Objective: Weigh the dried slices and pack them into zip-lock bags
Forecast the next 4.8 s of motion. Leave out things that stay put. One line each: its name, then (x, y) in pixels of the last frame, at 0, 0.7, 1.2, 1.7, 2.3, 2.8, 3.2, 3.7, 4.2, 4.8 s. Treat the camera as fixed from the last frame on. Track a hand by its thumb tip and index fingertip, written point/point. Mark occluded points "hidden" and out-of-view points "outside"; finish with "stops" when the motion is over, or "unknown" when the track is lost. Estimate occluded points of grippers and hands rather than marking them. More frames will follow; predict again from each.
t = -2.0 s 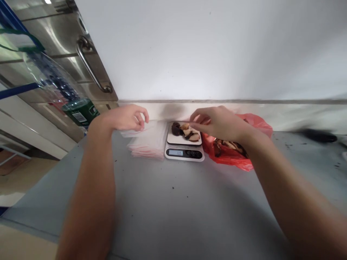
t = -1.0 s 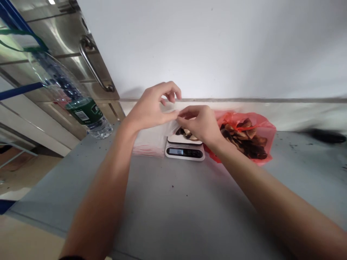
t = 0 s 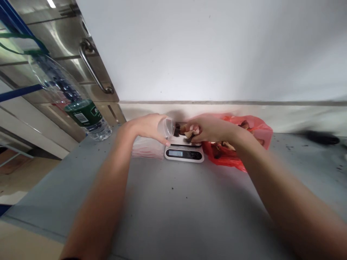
clear zip-lock bag: (165, 128) (159, 117) (159, 117) (168, 124) (165, 116) (181, 121) (208, 127) (208, 124) (212, 124) (216, 133)
pale dried slices: (190, 134) (163, 116) (162, 117) (162, 122) (162, 128) (184, 140) (214, 140) (213, 137) (215, 137) (220, 145)
dark brown dried slices: (178, 130) (178, 130) (180, 130) (179, 121) (156, 129) (173, 140) (212, 142) (210, 136) (212, 137) (217, 145)
left hand: (170, 146)/(171, 124) (172, 129)/(168, 116) (168, 131)/(165, 115) (176, 138)/(175, 122) (180, 115)/(173, 105) (178, 74)/(187, 77) (201, 112)/(191, 114) (193, 109)/(190, 96) (191, 99)/(187, 102) (210, 110)/(207, 113)
right hand: (191, 141)/(183, 135) (175, 118)/(179, 117) (179, 132)/(173, 133) (177, 124)/(171, 123) (188, 110)/(174, 107) (197, 105)/(208, 108) (210, 111)/(234, 112) (225, 111)/(223, 108) (234, 107)/(234, 115) (213, 107)/(208, 117)

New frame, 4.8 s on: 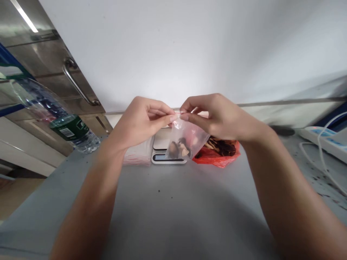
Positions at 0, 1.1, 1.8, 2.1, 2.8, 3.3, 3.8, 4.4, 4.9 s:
clear zip-lock bag: (185, 137) (169, 132) (162, 127) (153, 123) (166, 124) (236, 122) (265, 142) hidden hidden
pale dried slices: (183, 148) (169, 143) (160, 139) (155, 137) (171, 138) (212, 142) hidden hidden hidden
dark brown dried slices: (173, 149) (159, 143) (150, 138) (144, 136) (163, 134) (198, 132) hidden hidden hidden
left hand: (177, 119)/(177, 121) (166, 110)/(162, 115) (154, 105)/(149, 111) (148, 103)/(145, 111) (173, 137)/(177, 114) (210, 143)/(207, 123) (223, 151)/(223, 149) (211, 155)/(215, 151) (202, 151)/(202, 154)
right hand: (180, 117)/(179, 125) (178, 116)/(184, 124) (184, 117)/(192, 122) (186, 119)/(187, 118) (170, 117)/(208, 124) (222, 140)/(206, 135) (262, 149)/(244, 135) (237, 140)/(230, 131) (227, 132)/(222, 133)

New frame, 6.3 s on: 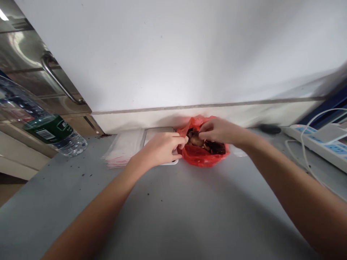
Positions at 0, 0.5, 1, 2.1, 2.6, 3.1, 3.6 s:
small dried slice: hidden hidden hidden (185, 172) (181, 182) (156, 136) (152, 140)
bunch of brown dried slices: hidden hidden hidden (203, 124) (202, 124) (203, 121) (163, 118)
left hand: (176, 154)/(177, 156) (178, 150)/(178, 158) (186, 162)/(188, 156) (171, 141)/(176, 133) (180, 192)/(175, 185) (159, 137)/(156, 139) (156, 143)/(152, 125)
right hand: (201, 139)/(210, 141) (193, 146)/(204, 148) (198, 146)/(197, 151) (204, 130)/(199, 129) (199, 128)/(200, 123) (199, 123)/(202, 120) (160, 122)/(163, 114)

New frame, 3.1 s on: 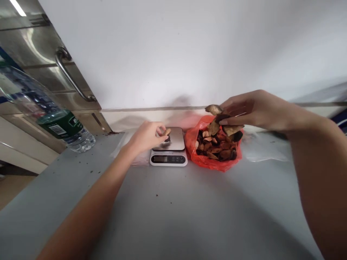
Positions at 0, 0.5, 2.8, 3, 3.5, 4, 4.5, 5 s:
clear zip-lock bag: (125, 144) (125, 144) (125, 144) (125, 144) (131, 142) (135, 131) (146, 136) (153, 134)
bunch of brown dried slices: (221, 122) (177, 116) (173, 138) stops
left hand: (169, 137)/(165, 138) (166, 142)/(161, 124) (127, 154)/(124, 157) (126, 153)/(130, 153) (127, 146)/(123, 149) (139, 126)/(136, 124) (155, 128)/(147, 120) (159, 123)/(158, 119)
right hand: (216, 124)/(218, 120) (173, 121)/(176, 113) (210, 131)/(215, 136) (205, 133)/(200, 133) (198, 131)/(193, 130) (178, 127)/(172, 120) (163, 129)/(154, 123) (167, 136)/(157, 122)

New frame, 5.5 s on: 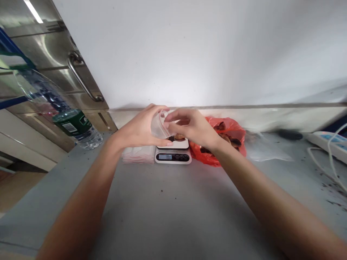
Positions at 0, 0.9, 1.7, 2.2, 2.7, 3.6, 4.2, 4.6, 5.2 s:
clear zip-lock bag: (159, 125) (150, 133) (158, 136) (165, 129) (159, 123) (189, 136) (186, 138) (186, 142) (188, 145)
bunch of brown dried slices: (179, 136) (173, 136) (178, 131) (176, 129) (151, 138) (194, 150) (187, 151) (184, 157) (188, 159)
left hand: (173, 143)/(170, 112) (155, 148)/(154, 127) (166, 151)/(164, 129) (180, 144)/(174, 118) (174, 121)/(166, 106) (177, 125)/(174, 116) (174, 119)/(171, 120) (188, 126)/(187, 130) (187, 126)/(186, 131)
right hand: (163, 122)/(167, 125) (168, 141)/(167, 142) (180, 138)/(172, 134) (174, 136)/(172, 131) (179, 116)/(173, 115) (196, 121)/(212, 121) (204, 128)/(200, 122) (183, 131)/(190, 134) (183, 134)/(187, 136)

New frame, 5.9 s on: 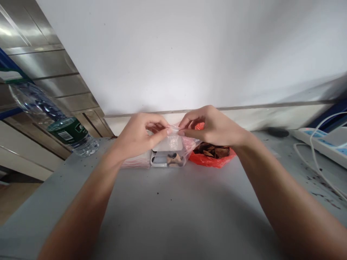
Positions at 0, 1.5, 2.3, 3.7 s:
left hand: (173, 130)/(173, 137) (171, 132)/(168, 141) (170, 131)/(165, 141) (165, 131)/(161, 141)
right hand: (178, 133)/(180, 138) (186, 131)/(188, 135) (192, 131)/(192, 133) (192, 133)/(205, 137)

